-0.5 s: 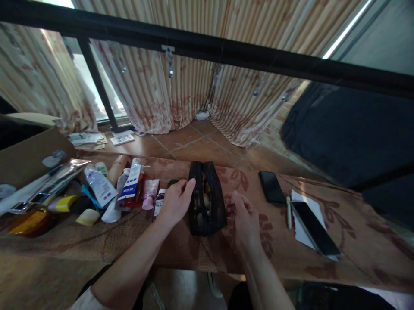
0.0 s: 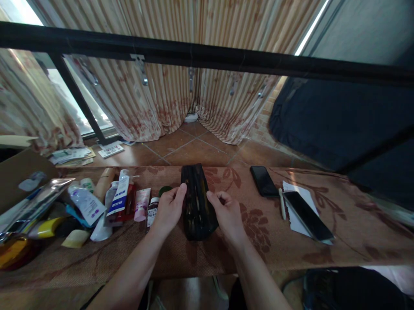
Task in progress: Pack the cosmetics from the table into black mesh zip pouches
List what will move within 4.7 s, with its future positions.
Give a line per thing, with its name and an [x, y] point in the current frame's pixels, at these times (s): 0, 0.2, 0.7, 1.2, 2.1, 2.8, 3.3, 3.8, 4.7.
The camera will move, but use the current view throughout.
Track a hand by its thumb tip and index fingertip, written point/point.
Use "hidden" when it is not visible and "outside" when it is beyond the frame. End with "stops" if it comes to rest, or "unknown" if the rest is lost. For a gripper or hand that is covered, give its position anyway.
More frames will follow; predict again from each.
left hand: [187, 186]/[189, 200] [185, 185]/[188, 199] [188, 189]/[188, 202] [187, 191]/[184, 201] [190, 192]/[185, 198] [193, 195]/[189, 198] [196, 195]/[195, 199] [194, 196]/[190, 199] [193, 193]/[192, 201]
right hand: [209, 192]/[211, 204] [208, 191]/[211, 204] [207, 191]/[207, 202] [206, 193]/[207, 204] [201, 198]/[202, 204] [200, 198]/[199, 206] [199, 199]/[196, 202] [203, 196]/[203, 197] [196, 197]/[197, 200]

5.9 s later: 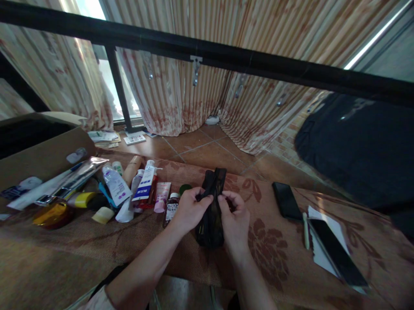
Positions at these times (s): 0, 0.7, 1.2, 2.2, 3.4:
black mesh zip pouch: [212, 210] [214, 211] [214, 211] [214, 212] [235, 207]
left hand: [213, 197]/[211, 202] [214, 200]/[213, 202] [215, 192]/[207, 190] [214, 192]/[215, 197] [213, 193]/[213, 196]
right hand: [221, 196]/[221, 195] [221, 200]/[224, 194] [220, 198]/[219, 199] [220, 198]/[216, 201] [245, 196]/[251, 210]

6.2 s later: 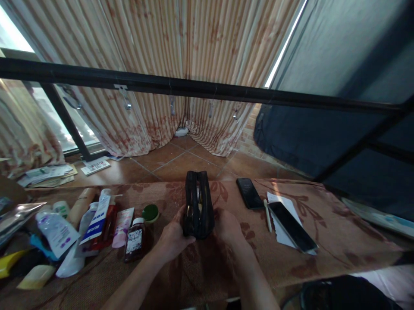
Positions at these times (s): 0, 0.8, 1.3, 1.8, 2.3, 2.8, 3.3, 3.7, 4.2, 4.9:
black mesh zip pouch: [198, 204] [203, 201] [213, 197] [230, 194] [234, 192] [234, 191] stops
left hand: [192, 239]/[187, 204] [198, 233]/[196, 203] [209, 228]/[204, 198] [227, 226]/[219, 197] [229, 222]/[221, 197] [229, 221]/[222, 197] [230, 219]/[223, 197] [231, 219]/[225, 197] [232, 227]/[221, 205] [220, 232]/[212, 212]
right hand: [215, 218]/[212, 219] [219, 227]/[213, 224] [228, 228]/[222, 226] [240, 224]/[234, 218] [245, 221]/[240, 219] [245, 221]/[240, 219] [246, 219]/[242, 218] [248, 220]/[242, 218] [253, 216]/[250, 215] [251, 208]/[257, 199]

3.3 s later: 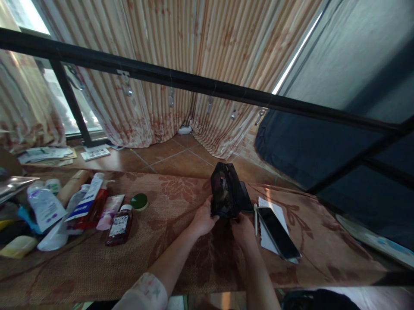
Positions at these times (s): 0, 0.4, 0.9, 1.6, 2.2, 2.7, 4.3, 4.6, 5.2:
black smartphone: [246, 195] [246, 195] [246, 195] [249, 197] [245, 230] [201, 280] [150, 256] [144, 264] [152, 263]
left hand: [217, 218]/[214, 195] [218, 218]/[215, 196] [218, 226]/[210, 203] [204, 228]/[200, 209] [200, 240]/[201, 219] [178, 247]/[183, 226] [159, 223]/[168, 214] [158, 224]/[166, 215] [156, 226]/[164, 218]
right hand: [233, 220]/[229, 218] [235, 220]/[230, 219] [241, 218]/[238, 216] [240, 210]/[247, 202] [242, 243]/[263, 234] [210, 299]/[233, 272] [166, 264]/[195, 240] [171, 270]/[184, 243] [186, 238]/[191, 248]

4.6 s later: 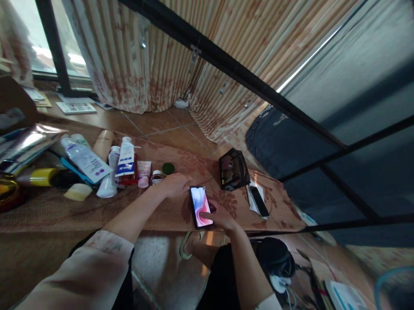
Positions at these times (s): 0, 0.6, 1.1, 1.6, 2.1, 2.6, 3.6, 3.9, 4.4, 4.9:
black smartphone: [201, 207] [201, 208] [200, 207] [200, 207] [200, 207] [200, 207] [200, 206] [200, 206] [200, 207] [226, 217]
right hand: [201, 216]/[203, 202] [208, 198]/[206, 206] [195, 225]/[212, 205] [195, 226]/[212, 206] [195, 226]/[211, 206] [195, 226]/[212, 206] [196, 225]/[208, 207] [196, 225]/[209, 208] [197, 224]/[214, 207] [223, 230]/[241, 219]

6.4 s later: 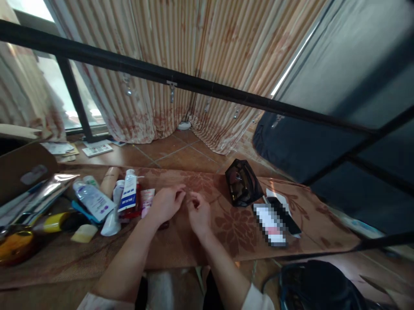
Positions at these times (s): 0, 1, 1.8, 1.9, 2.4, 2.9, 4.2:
left hand: [183, 192]/[186, 187] [165, 187]/[167, 181] [150, 182]/[152, 177] [150, 182]/[152, 177] [148, 183]/[151, 177] [106, 230]/[115, 220] outside/[126, 299]
right hand: [190, 202]/[187, 195] [168, 201]/[175, 189] [163, 207]/[170, 193] [162, 207]/[169, 193] [161, 203]/[173, 190] [163, 203]/[177, 191] [175, 214]/[180, 200]

